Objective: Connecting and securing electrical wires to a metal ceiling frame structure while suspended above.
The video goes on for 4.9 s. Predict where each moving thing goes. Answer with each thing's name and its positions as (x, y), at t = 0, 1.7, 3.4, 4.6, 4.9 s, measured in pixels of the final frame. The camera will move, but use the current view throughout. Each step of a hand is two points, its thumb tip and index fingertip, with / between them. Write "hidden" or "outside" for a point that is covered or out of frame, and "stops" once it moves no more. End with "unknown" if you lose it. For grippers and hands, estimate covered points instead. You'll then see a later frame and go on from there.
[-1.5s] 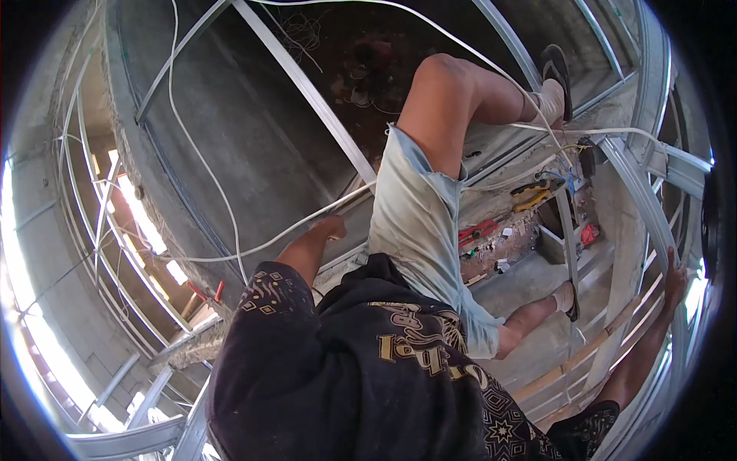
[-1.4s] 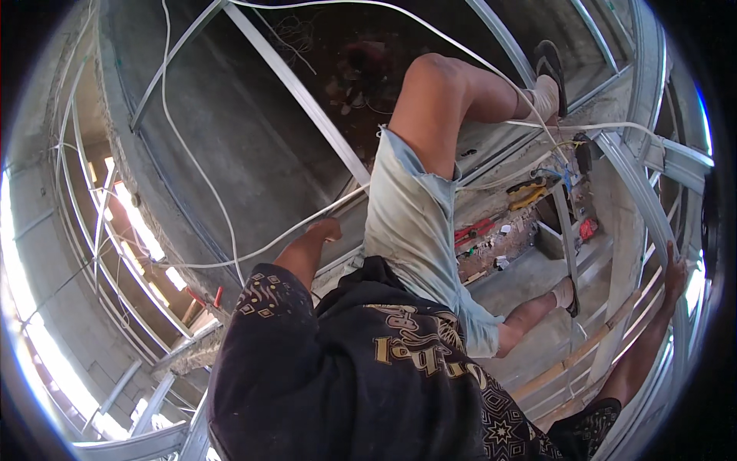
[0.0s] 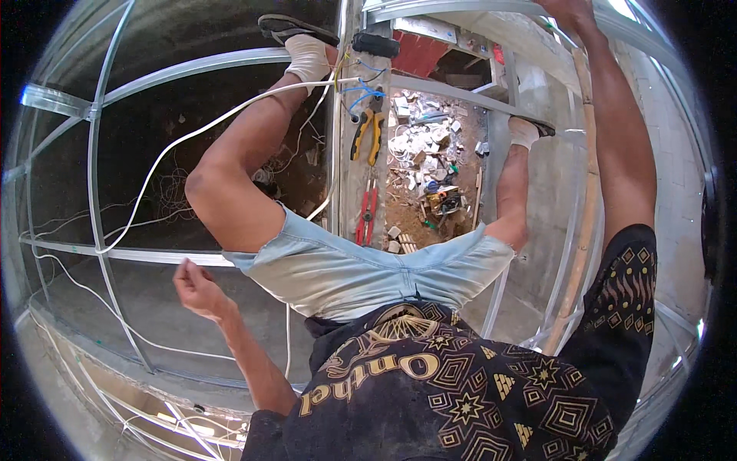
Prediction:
left hand: (191, 261)/(190, 255) (308, 301)/(310, 307) (225, 167)/(218, 156) (352, 169)/(349, 160) (360, 162)/(359, 155)

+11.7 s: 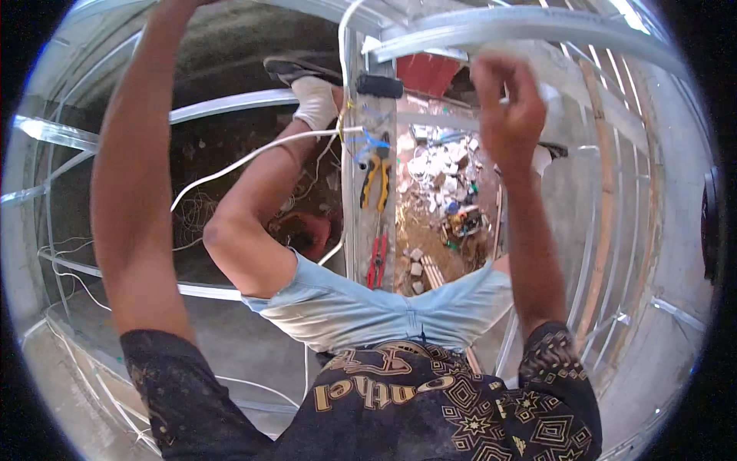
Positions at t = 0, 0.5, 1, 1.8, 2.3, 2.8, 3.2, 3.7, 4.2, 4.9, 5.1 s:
left hand: outside (167, 18)/outside (240, 314)/(246, 317) (265, 307)/(266, 306) (278, 299)/(278, 299) (281, 301)/(283, 301) (286, 295)/(287, 294) (280, 292)/(281, 292) (264, 279)/(263, 278) (247, 284)/(233, 282) (249, 286)/(231, 284)
right hand: (480, 69)/(481, 64) outside outside outside outside outside outside outside outside outside outside

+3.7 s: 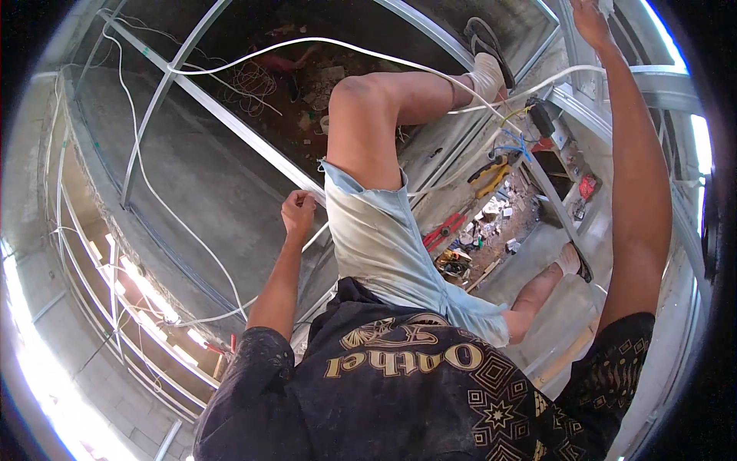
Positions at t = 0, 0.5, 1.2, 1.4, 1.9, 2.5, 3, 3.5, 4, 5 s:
left hand: (310, 191)/(310, 192) (313, 169)/(311, 167) (348, 157)/(337, 144) (348, 160)/(333, 144) (312, 156)/(303, 151) (326, 170)/(321, 168) (332, 174)/(327, 172) (330, 176)/(325, 174) (333, 178)/(327, 174) (324, 167)/(320, 163)
right hand: (573, 5)/outside (579, 6)/outside outside (562, 4)/outside (562, 3)/outside outside outside/(594, 1) outside/(593, 0) stops

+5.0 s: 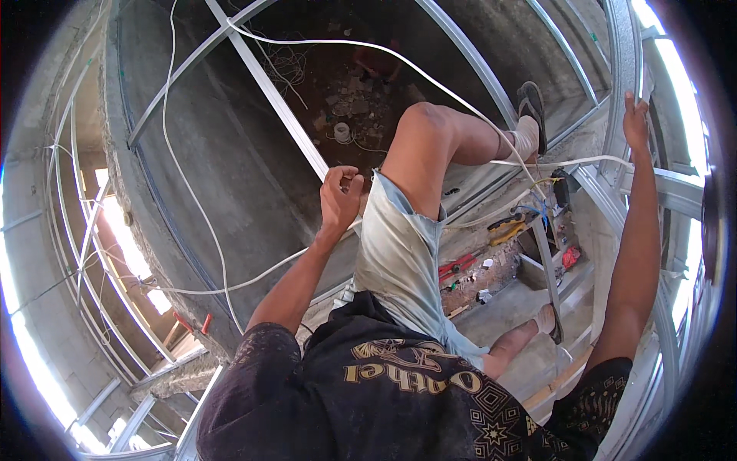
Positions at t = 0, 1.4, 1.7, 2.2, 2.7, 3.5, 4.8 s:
left hand: (358, 174)/(355, 169) (367, 140)/(361, 139) (376, 143)/(371, 143) (391, 141)/(384, 140) (387, 140)/(380, 141) (383, 153)/(378, 154) (382, 64)/(343, 71)
right hand: (627, 87)/(637, 100) (628, 92)/(638, 100) (626, 96)/(637, 102) (625, 99)/(635, 101) (625, 97)/(632, 103) (627, 96)/(634, 101) (628, 103)/(634, 108)

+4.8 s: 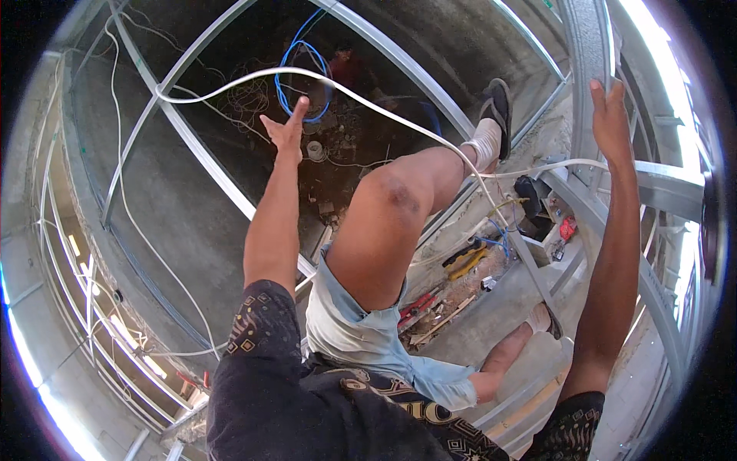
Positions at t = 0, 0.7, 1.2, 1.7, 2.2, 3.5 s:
blue electrical wire: (303, 78) (253, 142) (278, 173) (440, 207) (457, 261) (191, 165)
black electrical wire: hidden (250, 147) (267, 189) (442, 218) (451, 247) (459, 265)
left hand: (308, 100)/(275, 114) (238, 154)/(251, 165) (212, 216)/(245, 212) (421, 304)/(424, 292) (437, 316)/(444, 306) (88, 131)/(91, 129)
right hand: (596, 79)/(604, 81) (586, 70)/(597, 72) (572, 100)/(599, 80) (480, 185)/(486, 167) (482, 253)/(475, 231) (510, 268)/(493, 270)

